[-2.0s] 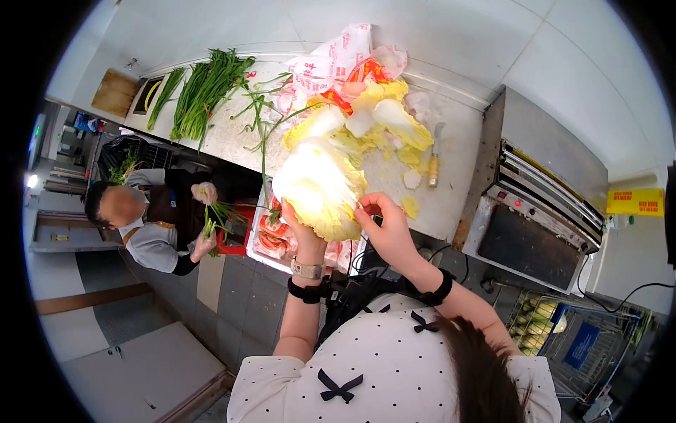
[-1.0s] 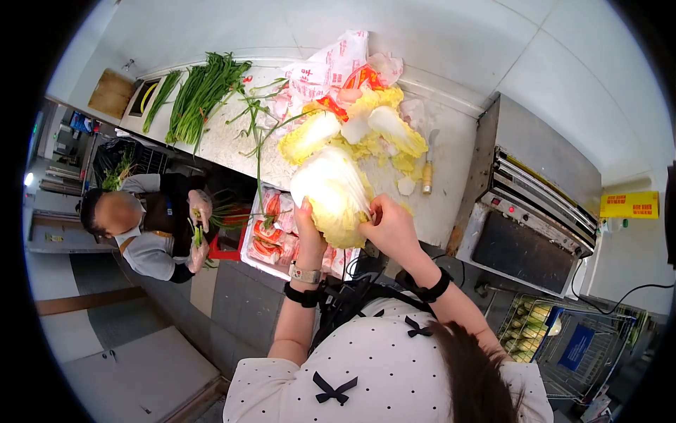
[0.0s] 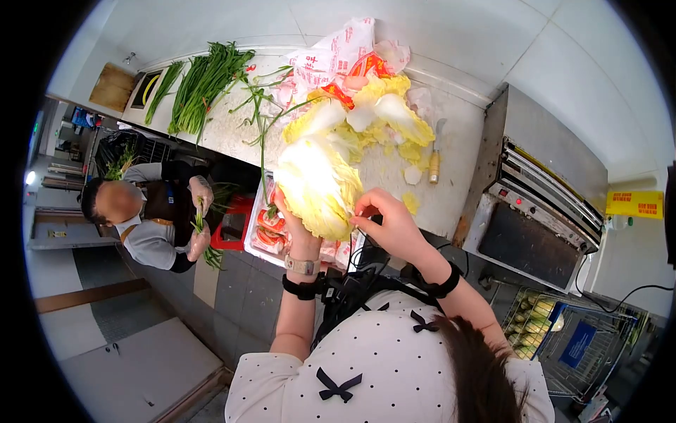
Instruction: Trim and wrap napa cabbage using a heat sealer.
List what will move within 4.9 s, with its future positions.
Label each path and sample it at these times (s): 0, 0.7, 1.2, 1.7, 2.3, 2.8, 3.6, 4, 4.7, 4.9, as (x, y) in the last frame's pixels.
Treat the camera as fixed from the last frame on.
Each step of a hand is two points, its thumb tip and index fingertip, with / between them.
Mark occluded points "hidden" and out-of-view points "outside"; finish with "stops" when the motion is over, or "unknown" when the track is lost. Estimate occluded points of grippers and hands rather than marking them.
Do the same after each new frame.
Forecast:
napa cabbage head: (318, 188) (291, 193) (293, 190) (303, 191) (310, 194) (306, 197) (289, 187) (284, 201) (305, 204) (318, 218)
white cabbage stalk piece: hidden hidden hidden hidden hidden hidden hidden hidden (345, 200) (360, 208)
left hand: (273, 188)/(298, 167) (246, 191)/(273, 168) (258, 201)/(275, 178) (272, 200)/(289, 182) (282, 197)/(298, 183) (268, 197)/(288, 178) (249, 195)/(273, 172) (239, 202)/(268, 177) (291, 223)/(288, 174) (311, 239)/(310, 188)
right hand: (354, 222)/(360, 213) (377, 153)/(384, 127) (318, 213)/(330, 194) (331, 213)/(341, 203) (341, 217)/(350, 203) (345, 215)/(333, 197) (359, 269)/(356, 262) (341, 170)/(350, 113) (357, 207)/(331, 174) (379, 206)/(354, 192)

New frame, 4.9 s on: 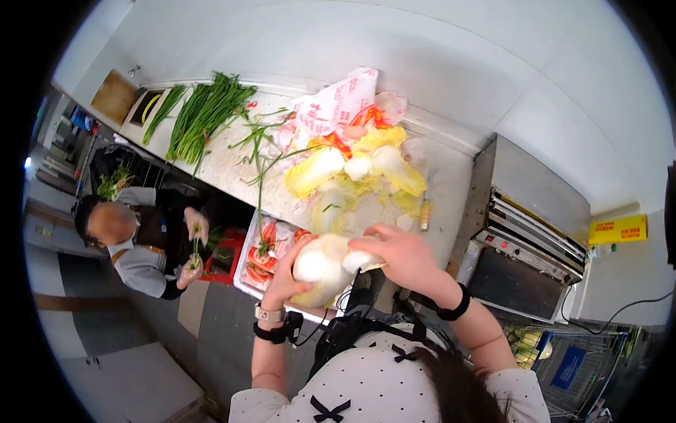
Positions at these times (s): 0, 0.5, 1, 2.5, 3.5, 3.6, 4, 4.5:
napa cabbage head: (322, 268) (317, 270) (298, 239) (313, 257) (318, 267) (314, 264) (304, 256) (272, 245)
torn yellow cabbage leaf: hidden hidden hidden hidden (356, 283) (346, 283) (331, 275) (336, 275)
white cabbage stalk piece: (362, 260) (398, 122) (417, 145) stops
left hand: (315, 286)/(313, 237) (287, 261)/(305, 253) (291, 246)/(311, 223) (264, 254)/(310, 229) (273, 252)/(322, 242) (269, 251)/(318, 236) (307, 251)/(327, 230) (257, 242)/(282, 218)
right hand: (380, 259)/(358, 245) (402, 140)/(420, 111) (426, 211)/(442, 201) (340, 260)/(352, 219) (368, 258)/(360, 229) (363, 255)/(363, 225) (350, 281)/(350, 270) (391, 235)/(397, 229)

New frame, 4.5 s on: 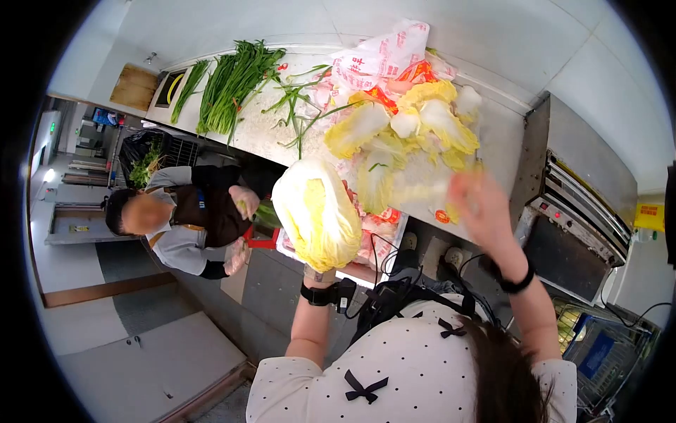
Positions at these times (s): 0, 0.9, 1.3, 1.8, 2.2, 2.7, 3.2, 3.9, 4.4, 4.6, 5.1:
napa cabbage head: (316, 214) (361, 228) (336, 234) (354, 248) (364, 259) (365, 240) (380, 229) (398, 214) (396, 211) (398, 220) (406, 217)
knife with wooden handle: (478, 162) (478, 162) (478, 162) (478, 162) (478, 162) (478, 162) (478, 162) (482, 156) (475, 180) (447, 176) (468, 191)
torn yellow cabbage leaf: (384, 245) (394, 244) (434, 231) (454, 174) (467, 127) stops
white cabbage stalk piece: hidden hidden hidden hidden (392, 204) (381, 89) (369, 77) stops
right hand: (451, 202)/(457, 195) (403, 224)/(398, 186) (436, 207)/(424, 181) (374, 249)/(356, 194) (395, 196)/(386, 179) (416, 89)/(409, 86) (469, 194)/(485, 181) (476, 170)/(489, 168) (462, 199)/(459, 197) (443, 193)/(437, 186) (459, 194)/(457, 185)

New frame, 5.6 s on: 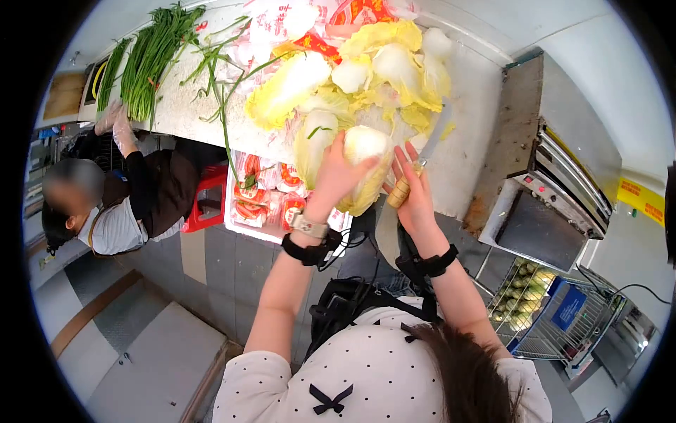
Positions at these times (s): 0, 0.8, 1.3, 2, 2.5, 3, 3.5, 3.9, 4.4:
napa cabbage head: (364, 167) (363, 167) (362, 165) (361, 165) (362, 162) (314, 173) (256, 214) (272, 213) (357, 172)
knife with wooden handle: (419, 162) (415, 163) (412, 163) (415, 164) (414, 166) (421, 168) (443, 139) (435, 164) (447, 191)
left hand: (372, 156)/(342, 130) (354, 162)/(343, 137) (364, 170)/(346, 142) (350, 172)/(341, 165) (376, 187)/(329, 142) (282, 175)/(329, 154) (251, 205)/(305, 191) (265, 200)/(320, 195) (355, 206)/(334, 147)

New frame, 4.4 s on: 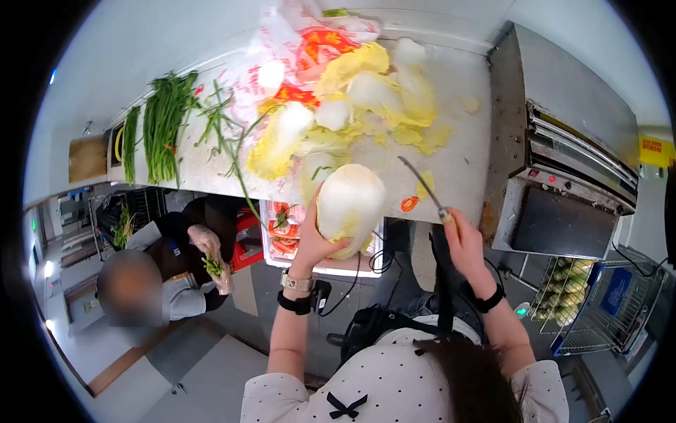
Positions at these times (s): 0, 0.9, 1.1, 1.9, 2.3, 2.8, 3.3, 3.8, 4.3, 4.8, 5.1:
napa cabbage head: (350, 207) (363, 197) (362, 197) (359, 195) (359, 192) (361, 196) (337, 216) (271, 247) (289, 336) (267, 348) (245, 310)
knife with wooden handle: (439, 208) (403, 213) (400, 211) (394, 206) (394, 205) (409, 217) (410, 158) (401, 161) stops
large whole cabbage leaf: hidden hidden hidden hidden hidden hidden hidden hidden hidden (409, 324) (394, 312)
thin white cabbage stem slice: hidden hidden hidden (382, 185) (382, 182) (402, 161) stops
left hand: (352, 240)/(326, 188) (355, 227)/(352, 180) (353, 227)/(351, 180) (351, 223)/(351, 178) (351, 224)/(351, 178) (353, 226)/(346, 179) (325, 230)/(322, 199) (263, 237)/(320, 224) (232, 317)/(292, 277) (234, 368)/(260, 285) (218, 325)/(225, 257)
right hand: (444, 226)/(447, 211) (410, 232)/(419, 221) (405, 227)/(415, 218) (398, 224)/(410, 213) (396, 221)/(408, 211) (409, 227)/(418, 222) (420, 184)/(425, 161) (347, 216)/(317, 175) (310, 371)/(313, 247) (391, 353)/(449, 245) (439, 328)/(423, 211)

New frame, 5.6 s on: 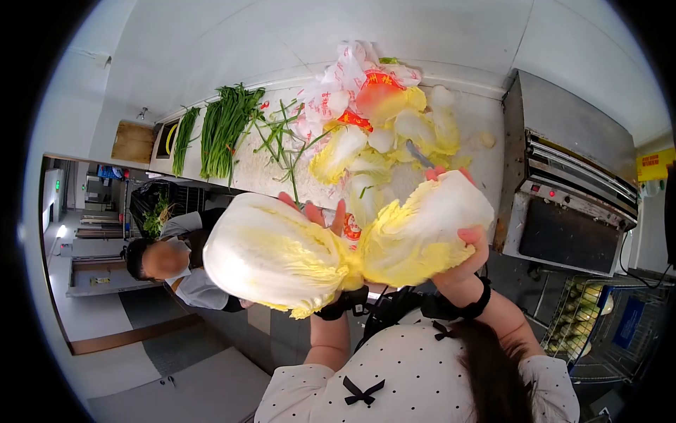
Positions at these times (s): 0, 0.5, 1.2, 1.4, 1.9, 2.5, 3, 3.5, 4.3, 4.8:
napa cabbage head: (277, 254) (260, 250) (290, 239) (312, 246) (388, 262) (394, 294) (392, 293) (360, 238) (295, 274) (302, 256)
large whole cabbage leaf: (428, 228) (435, 232) (427, 226) (427, 223) (448, 245) (459, 287) (449, 296) (422, 227) (368, 91) (325, 55)
left hand: (262, 262)/(265, 204) (270, 240)/(273, 197) (285, 244)/(319, 217) (285, 253)/(309, 219) (363, 277)/(363, 214) (366, 250)/(387, 226) (367, 267)/(381, 234) (329, 262)/(360, 212) (273, 297)/(285, 272) (291, 281)/(299, 259)
right hand: (470, 229)/(457, 165) (486, 221)/(459, 162) (473, 213)/(445, 155) (467, 217)/(446, 150) (453, 296)/(417, 202) (458, 344)/(422, 252) (430, 328)/(415, 249) (439, 192)/(426, 174) (391, 81)/(391, 72) (335, 85)/(321, 74)

